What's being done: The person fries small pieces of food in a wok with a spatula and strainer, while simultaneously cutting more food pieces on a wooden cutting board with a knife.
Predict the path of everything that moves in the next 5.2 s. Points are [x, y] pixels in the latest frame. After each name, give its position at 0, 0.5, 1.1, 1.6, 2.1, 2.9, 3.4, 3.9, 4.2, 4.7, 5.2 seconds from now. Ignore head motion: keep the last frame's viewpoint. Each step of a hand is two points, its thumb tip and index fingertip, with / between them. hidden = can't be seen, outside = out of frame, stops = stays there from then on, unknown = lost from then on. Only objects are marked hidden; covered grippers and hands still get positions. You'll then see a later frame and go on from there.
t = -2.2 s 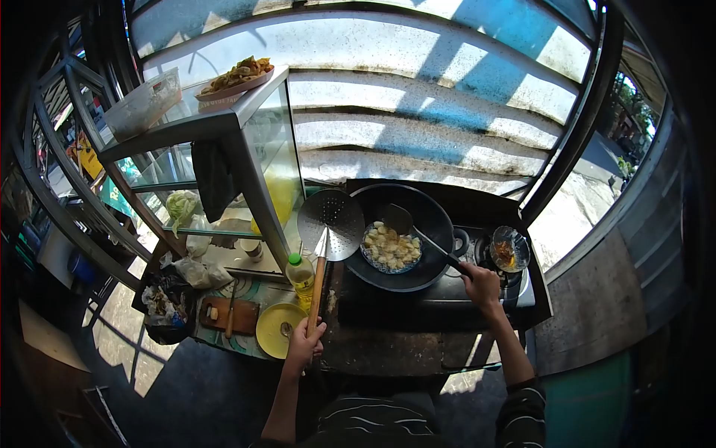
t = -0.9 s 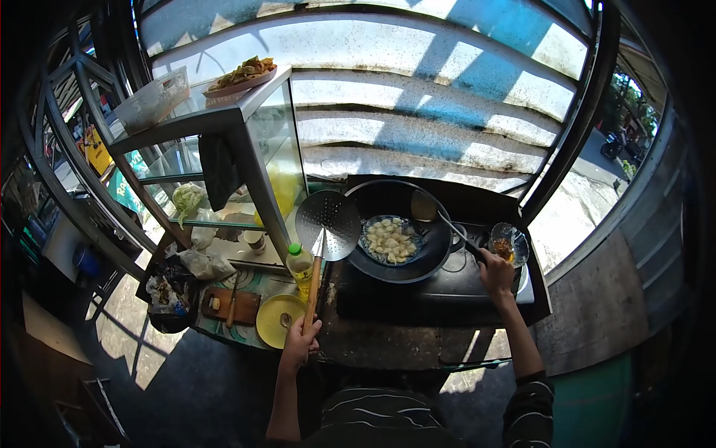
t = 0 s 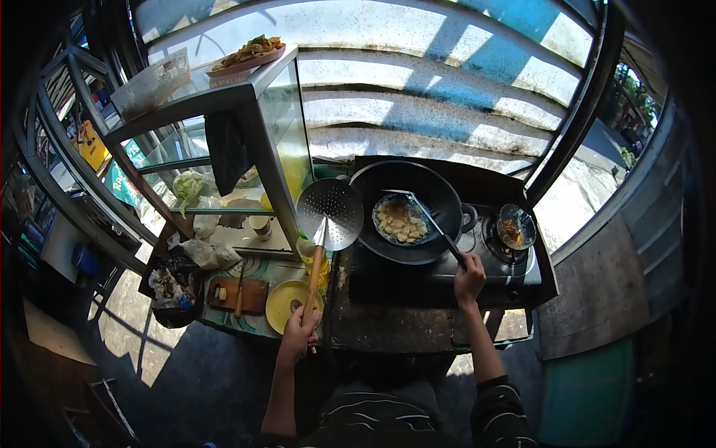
perforated metal strainer with wooden handle: [323, 233] [323, 244] [324, 237] [322, 290] [334, 238] [320, 236] [328, 208] [324, 217] [322, 219] [317, 225] [326, 221]
metal spatula with black handle: [430, 220] [422, 240] [422, 244] [422, 244] [422, 244] [428, 246] [465, 239] [459, 228] [464, 215] [442, 238] [450, 221]
left hand: [319, 313]/[317, 308] [320, 327]/[321, 321] [323, 313]/[322, 301] [326, 319]/[327, 304] [325, 318]/[324, 306] [309, 321]/[310, 313] [319, 289]/[320, 285] [316, 297]/[316, 292] [314, 300]/[313, 296] [311, 304]/[311, 299] [320, 301]/[320, 296]
right hand: [464, 265]/[463, 253] [450, 297]/[457, 278] [414, 345]/[418, 334] [395, 311]/[401, 300] [423, 314]/[427, 303] [460, 288]/[471, 281] [510, 284]/[518, 272] [491, 271]/[496, 269] [491, 256]/[489, 262] [474, 272]/[468, 278] [488, 270]/[485, 274]

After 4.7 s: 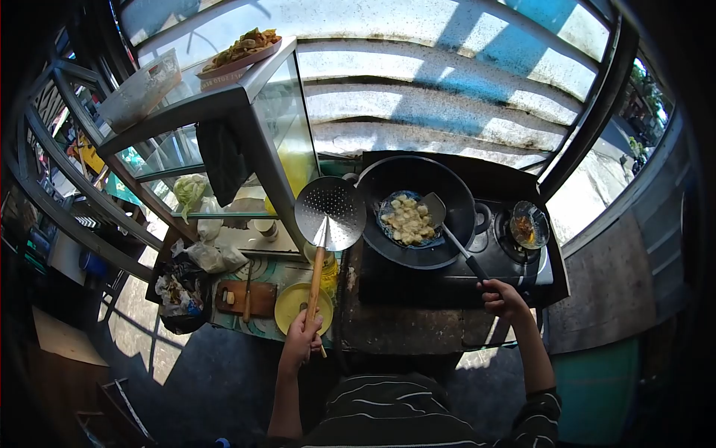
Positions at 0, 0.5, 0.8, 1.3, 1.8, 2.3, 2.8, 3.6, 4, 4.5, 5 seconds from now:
perforated metal strainer with wooden handle: [324, 233] [334, 229] [337, 232] [326, 232] [336, 232] [335, 234] [330, 237] [343, 221] [457, 217] [535, 232] [531, 233]
metal spatula with black handle: [455, 242] [464, 225] [477, 224] [440, 238] [465, 239] [451, 244] [474, 251] [454, 252] [534, 252] [578, 257] [547, 246]
left hand: [320, 317]/[320, 310] [330, 314]/[330, 307] [333, 317]/[331, 318] [330, 319]/[329, 315] [336, 318]/[335, 316] [337, 320]/[336, 318] [333, 323]/[332, 317] [336, 311]/[339, 304] [435, 294]/[436, 291] [533, 270]/[528, 276] [533, 271]/[532, 277]
right hand: [487, 280]/[482, 285] [502, 280]/[499, 284] [505, 267]/[500, 271] [488, 283]/[483, 285] [508, 287]/[512, 271] [492, 289]/[497, 273] [519, 305]/[523, 288] [485, 310]/[474, 308] [534, 327]/[523, 320] [572, 313]/[565, 307] [551, 286]/[543, 284]

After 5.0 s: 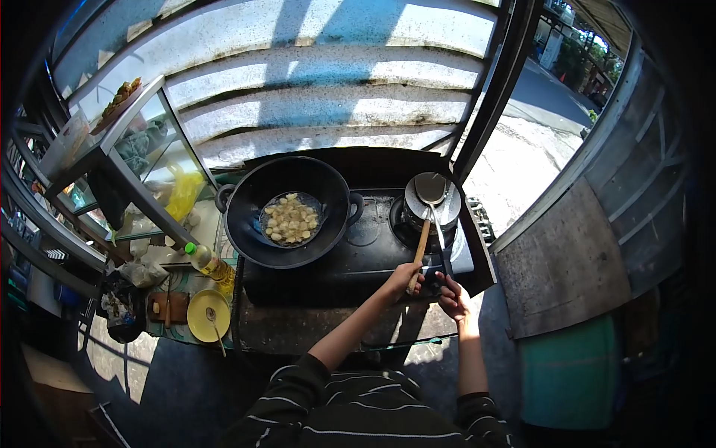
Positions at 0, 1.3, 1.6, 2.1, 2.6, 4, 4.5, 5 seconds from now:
metal spatula with black handle: [439, 230] [425, 224] [425, 224] [425, 224] [425, 224] hidden hidden hidden
knife with wooden handle: [169, 302] [169, 302] [169, 302] [169, 302] [169, 302] [174, 314] [160, 317] [136, 317]
small pale yellow food chunk: [156, 309] [156, 309] [156, 309] [156, 309] [156, 309] [153, 311] [148, 311] [135, 311]
left hand: [420, 261]/[423, 267] [290, 326]/[289, 336] [195, 322]/[199, 334] [161, 383]/[163, 385] [155, 339]/[153, 337] [151, 311]/[157, 312] [143, 309]/[151, 310] [130, 312]/[135, 313]
right hand: [451, 276]/[439, 275] [440, 297]/[416, 289] [316, 348]/[299, 350] [237, 383]/[239, 378] [195, 380]/[200, 375] [170, 325]/[175, 330] [155, 327]/[161, 326] [138, 327]/[136, 318]

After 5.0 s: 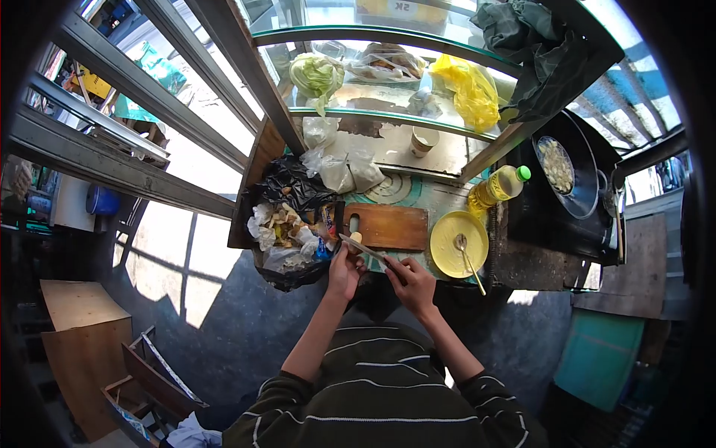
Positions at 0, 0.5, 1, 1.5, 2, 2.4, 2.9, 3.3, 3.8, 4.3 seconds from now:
knife with wooden handle: [371, 253] [323, 259] [318, 252] [333, 249] [337, 247] [342, 249] [405, 252] [396, 250] stops
small pale yellow food chunk: [356, 240] [297, 262] [297, 264] [288, 260] [294, 263] [300, 254] [387, 237] stops
left hand: [342, 242]/[353, 244] [286, 261]/[297, 258] [284, 268]/[299, 264] [278, 266]/[292, 259] [285, 268]/[295, 260] [302, 260]/[298, 248] [388, 245]/[384, 232] [388, 239]/[385, 227] stops
right hand: [389, 272]/[388, 258] [343, 269]/[338, 256] [333, 257]/[335, 266] [355, 263]/[353, 264] [355, 259]/[350, 267] [361, 262]/[358, 268] [413, 264]/[407, 277] [404, 260]/[400, 272] [407, 264]/[406, 275] [408, 266]/[406, 274]

